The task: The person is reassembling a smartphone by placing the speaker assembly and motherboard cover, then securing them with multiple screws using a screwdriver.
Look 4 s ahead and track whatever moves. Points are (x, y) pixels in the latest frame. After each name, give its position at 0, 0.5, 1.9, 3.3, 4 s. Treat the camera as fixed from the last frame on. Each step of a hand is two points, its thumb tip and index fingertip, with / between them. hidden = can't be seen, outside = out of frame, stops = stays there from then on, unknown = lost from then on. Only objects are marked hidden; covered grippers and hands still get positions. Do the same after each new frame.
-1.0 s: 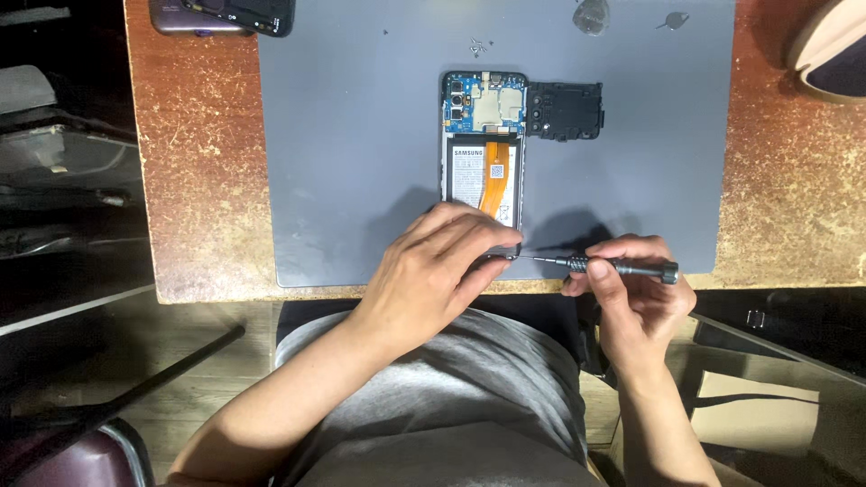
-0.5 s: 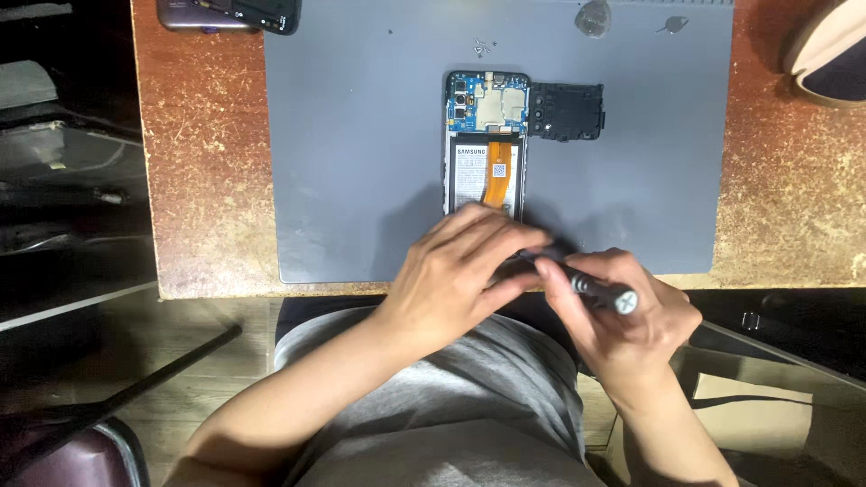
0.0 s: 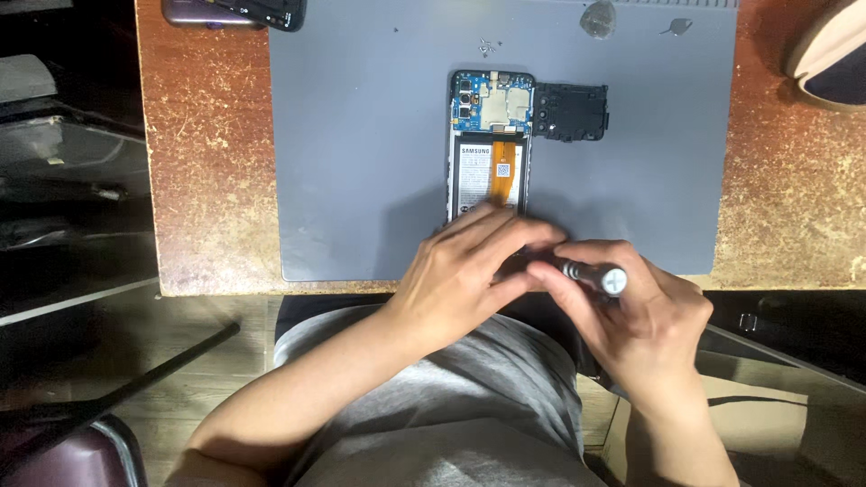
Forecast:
black precision screwdriver: (582, 272) (583, 267) (575, 257) (577, 273) (641, 118)
left hand: (550, 277)/(548, 240) (543, 265)/(550, 231) (553, 283)/(582, 209) (535, 271)/(563, 221) (491, 212)/(501, 163)
right hand: (539, 273)/(570, 255) (533, 267)/(579, 251) (534, 270)/(549, 248) (528, 284)/(551, 245) (647, 119)/(649, 131)

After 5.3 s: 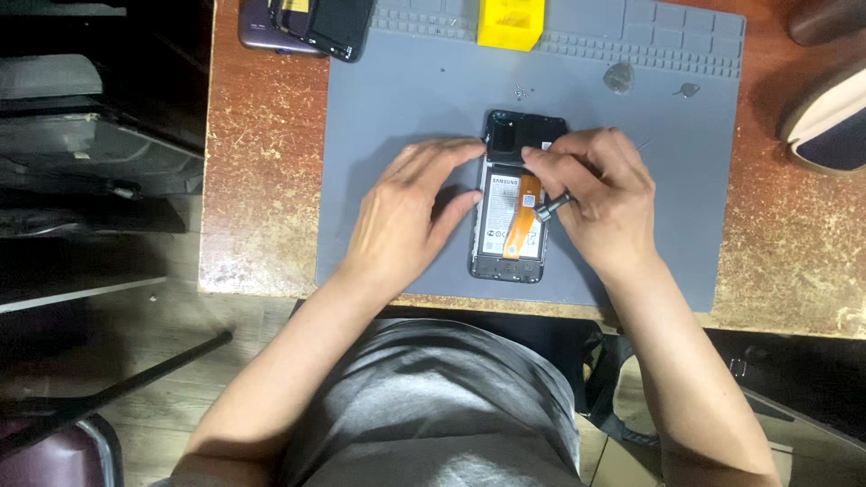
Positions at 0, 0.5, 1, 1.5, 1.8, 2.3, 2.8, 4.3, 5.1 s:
black precision screwdriver: (558, 203) (572, 201) (573, 195) (638, 133) (629, 68) (636, 64) (596, 85) (581, 109) (585, 107)
black plastic motherboard cover: (525, 139) (523, 139) (523, 139) (528, 135) (526, 133) (531, 118) (536, 102) (531, 118) (534, 116)
left hand: (480, 192)/(481, 149) (482, 202)/(490, 150) (487, 202)/(489, 151) (519, 231)/(544, 171) (549, 248)/(567, 158) (549, 247)/(561, 144) (502, 179)/(547, 132) (512, 135)/(508, 101) (511, 136)/(515, 108)
right hand: (540, 156)/(534, 155) (538, 167)/(536, 146) (541, 162)/(534, 136) (592, 105)/(591, 76) (575, 43)/(571, 26) (591, 36)/(582, 30) (559, 133)/(558, 88) (557, 167)/(558, 113) (560, 144)/(553, 110)

